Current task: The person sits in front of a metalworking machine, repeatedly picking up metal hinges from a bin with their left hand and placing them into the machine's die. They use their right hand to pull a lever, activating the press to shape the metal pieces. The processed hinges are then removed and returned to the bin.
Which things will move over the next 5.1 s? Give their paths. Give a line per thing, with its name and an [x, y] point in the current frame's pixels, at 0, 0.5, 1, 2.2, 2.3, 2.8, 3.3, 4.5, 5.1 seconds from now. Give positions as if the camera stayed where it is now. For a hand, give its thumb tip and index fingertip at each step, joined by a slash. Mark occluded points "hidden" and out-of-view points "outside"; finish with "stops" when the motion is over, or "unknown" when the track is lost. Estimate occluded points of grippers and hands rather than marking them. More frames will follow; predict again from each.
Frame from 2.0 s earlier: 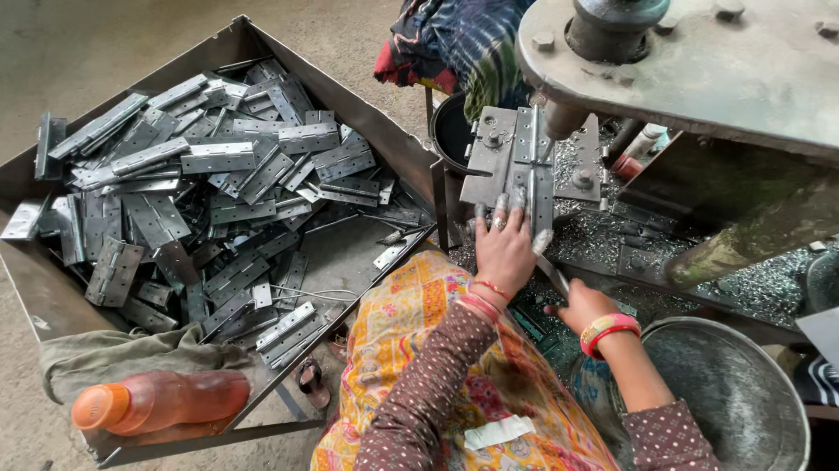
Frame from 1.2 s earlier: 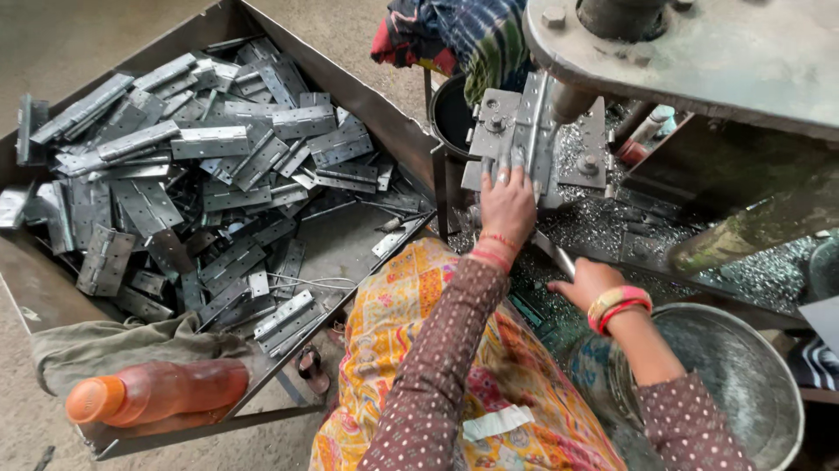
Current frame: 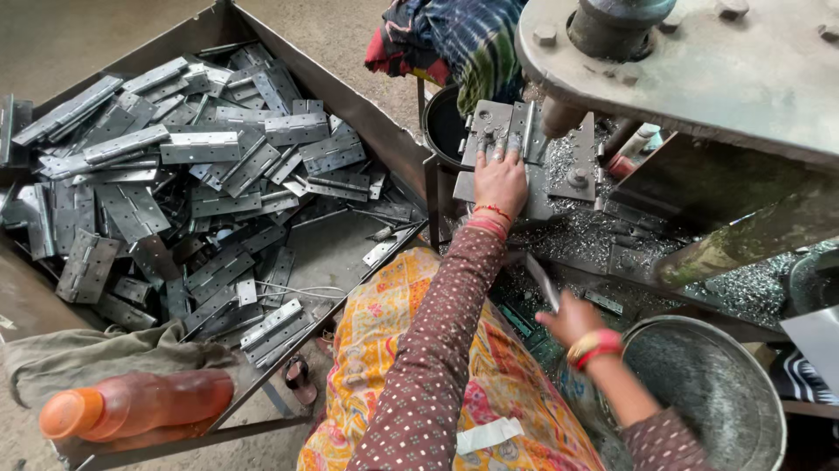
metal lever handle: [541, 281] [558, 272] [558, 272] [546, 277] [544, 265] [545, 268] [546, 265] [564, 272] [578, 278]
steel hinge: [527, 133] [528, 168] [533, 193] [526, 175] [525, 158] [524, 164] [528, 155] [531, 121] [531, 121]
steel hinge: [332, 152] [332, 152] [332, 152] [332, 152] [332, 152] [332, 152] [332, 152] [332, 152] [341, 132]
left hand: [519, 168]/[518, 162] [526, 222]/[523, 216] [554, 204]/[549, 199] [516, 205]/[516, 198] [519, 192]/[515, 186] [517, 198]/[514, 192] [520, 195]/[518, 190] [446, 177]/[443, 155] [352, 146]/[351, 135]
right hand: [537, 315]/[561, 311] [568, 257]/[593, 251] [577, 256]/[605, 248] [537, 306]/[566, 288] [537, 306]/[566, 292] [539, 299]/[565, 287] [541, 298]/[568, 288] [556, 298]/[584, 297] [569, 304]/[598, 307]

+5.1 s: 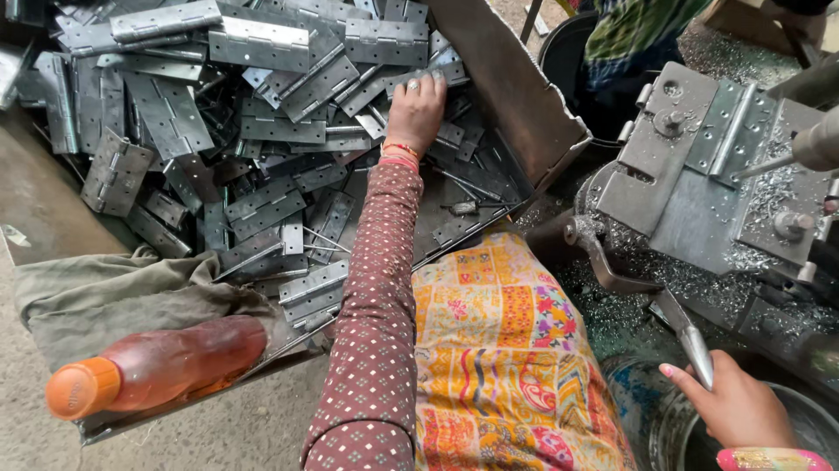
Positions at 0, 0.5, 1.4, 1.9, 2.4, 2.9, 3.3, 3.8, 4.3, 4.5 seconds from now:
metal lever handle: [690, 343] [670, 325] [624, 334] [638, 329] [660, 309] [652, 315] [637, 325] [627, 332] [622, 333] [643, 326]
steel hinge: [426, 77] [501, 130] [691, 217] [694, 194] [698, 200] [692, 217] [710, 183] [702, 173] [708, 150] [711, 160]
left hand: [433, 97]/[435, 81] [477, 133]/[466, 92] [660, 237]/[659, 217] [665, 217]/[658, 192] [681, 233]/[662, 209] [664, 247]/[660, 215] [661, 229]/[656, 213] [665, 217]/[655, 205] [664, 186]/[660, 171] [673, 194]/[667, 182]
right hand: [667, 370]/[701, 380] [646, 349]/[683, 352] [611, 359]/[630, 363] [625, 358]/[653, 356] [636, 340]/[671, 344] [635, 349]/[668, 344] [617, 356]/[640, 361] [606, 358]/[634, 359] [611, 354]/[634, 357] [627, 347]/[657, 346]

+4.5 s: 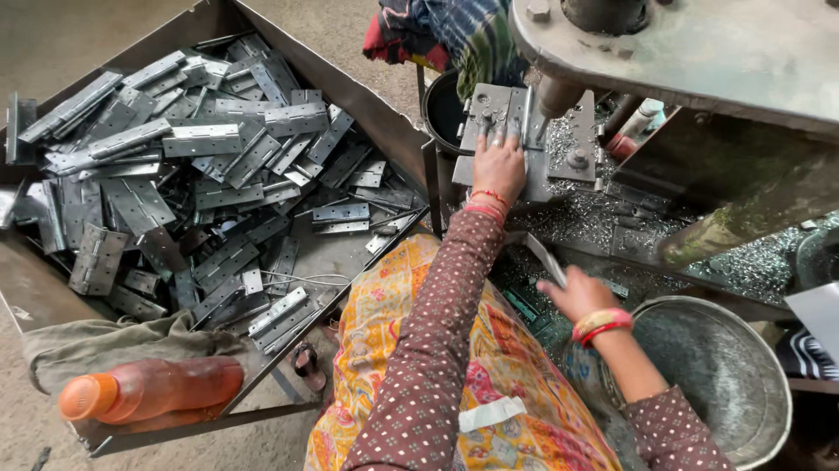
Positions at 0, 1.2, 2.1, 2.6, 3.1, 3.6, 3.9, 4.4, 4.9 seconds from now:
metal lever handle: [548, 260] [562, 263] [551, 245] [552, 253] [550, 255] [552, 260] [570, 267] [575, 262] [555, 262]
steel hinge: [526, 118] [521, 164] [525, 140] [529, 139] [529, 122] [527, 108] stops
steel hinge: [341, 216] [341, 216] [341, 216] [341, 216] [341, 216] [341, 216] [334, 216] [347, 216] [476, 148]
left hand: [522, 150]/[519, 145] [516, 186]/[491, 163] [518, 181]/[515, 169] [522, 182]/[519, 170] [523, 174]/[522, 164] [491, 170]/[496, 154] [357, 214]/[359, 194] [355, 223]/[352, 218] [464, 173]/[471, 152]
right hand: [543, 281]/[569, 277] [587, 238]/[610, 229] [543, 285]/[574, 269] [545, 286]/[574, 277] [545, 283]/[573, 275] [550, 292]/[578, 289] [563, 292]/[596, 290] [565, 288]/[597, 292] [546, 285]/[576, 284]

